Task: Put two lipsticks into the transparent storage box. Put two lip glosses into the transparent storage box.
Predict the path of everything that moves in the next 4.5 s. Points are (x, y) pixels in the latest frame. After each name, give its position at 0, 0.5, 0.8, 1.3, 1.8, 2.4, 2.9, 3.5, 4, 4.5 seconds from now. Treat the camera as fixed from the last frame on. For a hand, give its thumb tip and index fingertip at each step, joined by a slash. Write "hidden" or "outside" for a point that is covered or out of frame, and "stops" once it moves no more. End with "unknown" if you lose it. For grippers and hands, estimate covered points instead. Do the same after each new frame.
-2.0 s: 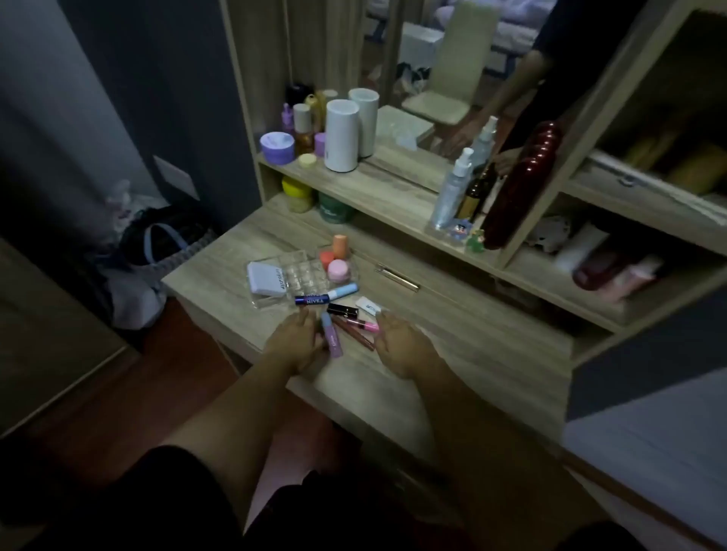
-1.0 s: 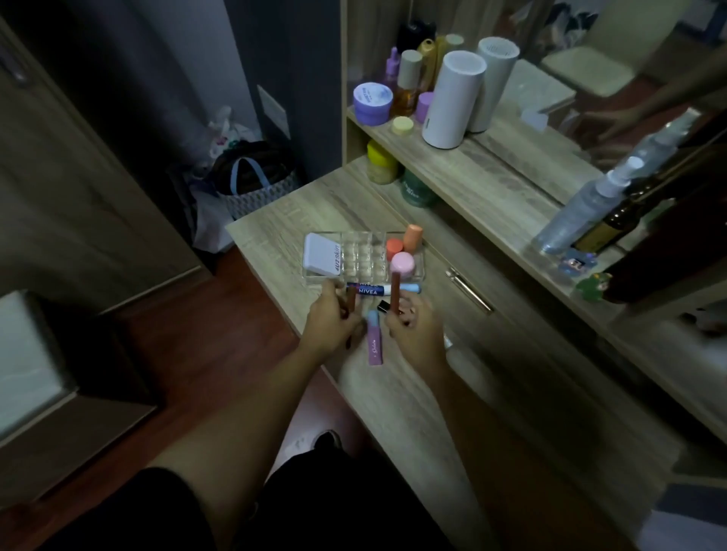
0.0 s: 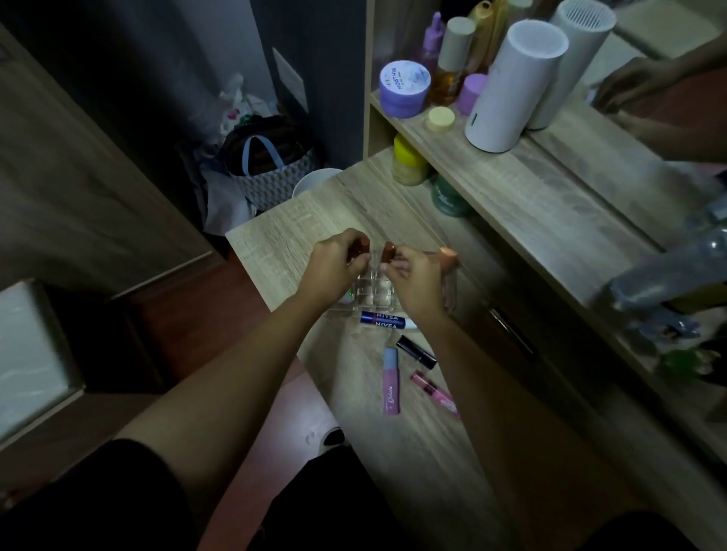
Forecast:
purple lip gloss with blue cap: (391, 381) (391, 381) (391, 381) (391, 381) (388, 376) (364, 276) (360, 269) stops
gold lip gloss with silver top: (512, 331) (512, 331) (512, 331) (512, 331) (491, 330) (433, 259) (409, 245) (405, 256) (404, 249) (404, 249)
left hand: (366, 255)/(363, 242) (363, 265)/(350, 228) (370, 302)/(366, 293) (401, 378)/(380, 361) (405, 373)/(381, 355) (367, 276)/(363, 267) (369, 274)/(364, 264) (369, 277)/(356, 257) (400, 331)/(391, 319) (423, 404)/(424, 390)
right hand: (385, 268)/(387, 252) (395, 262)/(404, 232) (429, 287)/(432, 269) (498, 335)/(502, 318) (496, 336)/(496, 317) (440, 267)/(451, 246) (418, 250)/(420, 232) (408, 262)/(417, 238) (455, 319)/(457, 295) (461, 382)/(467, 357)

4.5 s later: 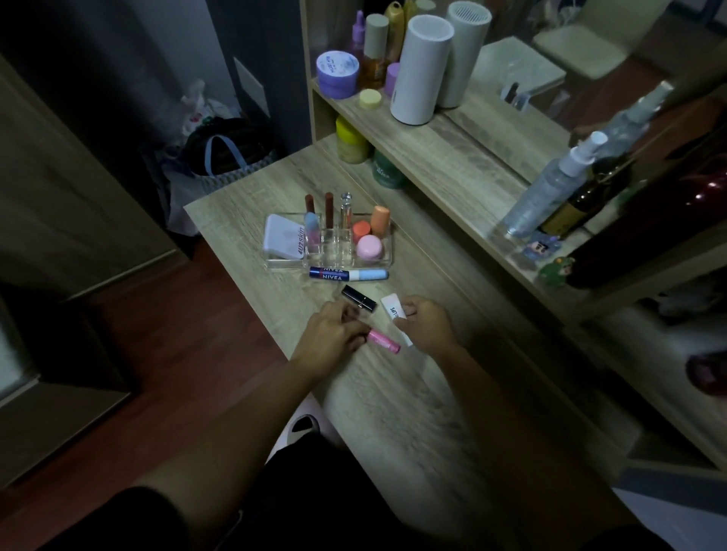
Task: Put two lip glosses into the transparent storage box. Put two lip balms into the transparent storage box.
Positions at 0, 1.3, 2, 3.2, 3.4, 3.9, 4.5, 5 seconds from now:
bright pink lip gloss: (378, 337) (320, 216) hidden (327, 226) stops
white lip gloss squeeze tube: (399, 316) (346, 224) (347, 238) (344, 230) stops
dark blue Nivea lip balm: (329, 274) (329, 274) (329, 274) (329, 280) (328, 288) (304, 238) (309, 248) (312, 247)
light blue lip balm: (368, 274) (368, 274) (368, 274) (371, 281) (377, 281) (342, 244) (327, 250) (328, 248)
left hand: (363, 338)/(365, 328) (324, 214)/(323, 204) (328, 223)/(324, 213) (327, 281)/(329, 271) (326, 292)/(324, 276) (312, 245)/(305, 238) (312, 254)/(308, 246) (310, 262)/(305, 250)
right hand: (398, 322)/(404, 302) (355, 222)/(359, 214) (357, 232)/(360, 223) (383, 286)/(380, 273) (385, 288)/(385, 276) (346, 251)/(352, 230) (329, 257)/(331, 241) (349, 267)/(354, 247)

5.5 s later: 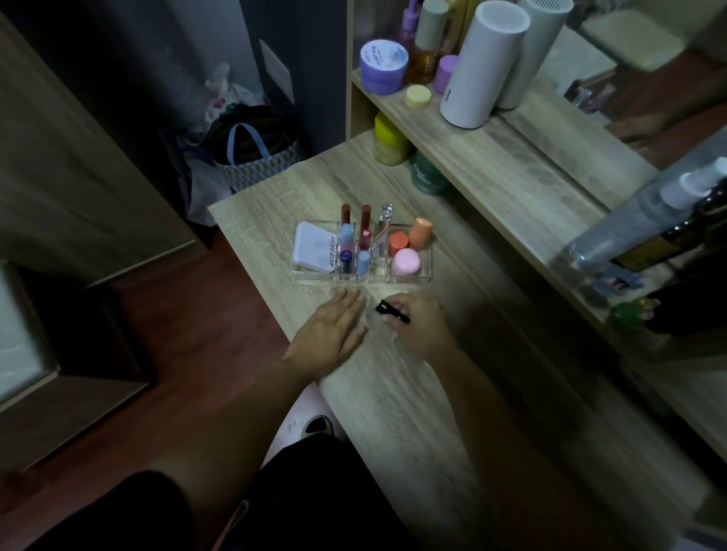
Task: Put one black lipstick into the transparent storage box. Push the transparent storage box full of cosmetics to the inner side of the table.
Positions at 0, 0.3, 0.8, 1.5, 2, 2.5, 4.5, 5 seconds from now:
slim reddish-brown lipstick: (345, 215) (345, 215) (345, 215) (345, 215) (345, 215) (356, 218) (579, 378) (585, 380)
slim reddish-brown lipstick: (366, 217) (366, 217) (366, 217) (366, 217) (364, 218) (375, 223) (593, 399) (599, 401)
purple lip gloss with blue cap: (346, 236) (346, 236) (346, 236) (346, 236) (346, 236) (355, 239) (558, 393) (564, 394)
gold lip gloss with silver top: (383, 219) (383, 219) (383, 219) (383, 219) (384, 218) (394, 227) (615, 422) (617, 423)
bright pink lip gloss: (366, 239) (366, 239) (366, 239) (366, 239) (365, 238) (372, 244) (570, 412) (574, 413)
white lip gloss squeeze tube: (381, 243) (381, 243) (381, 243) (381, 243) (382, 241) (389, 248) (587, 433) (591, 434)
dark blue Nivea lip balm: (345, 261) (345, 261) (345, 261) (345, 261) (346, 260) (351, 264) (528, 403) (532, 405)
light blue lip balm: (363, 262) (363, 262) (363, 262) (363, 262) (363, 261) (369, 267) (543, 423) (546, 424)
black lipstick: (393, 311) (394, 267) (382, 264) (381, 263) (381, 262) (387, 270) (560, 443) (559, 443)
transparent cosmetics storage box: (362, 252) (362, 252) (362, 252) (362, 252) (360, 250) (367, 254) (553, 415) (557, 416)
left hand: (362, 327)/(360, 295) (370, 341)/(372, 303) (369, 341)/(372, 303) (326, 301)/(308, 289) (334, 280)/(309, 236) (339, 277)/(317, 232) (498, 399)/(520, 346) (509, 404)/(528, 347)
right hand: (386, 316)/(385, 301) (395, 275)/(402, 256) (388, 273)/(394, 252) (397, 283)/(420, 264) (386, 283)/(429, 235) (391, 292)/(421, 260) unknown

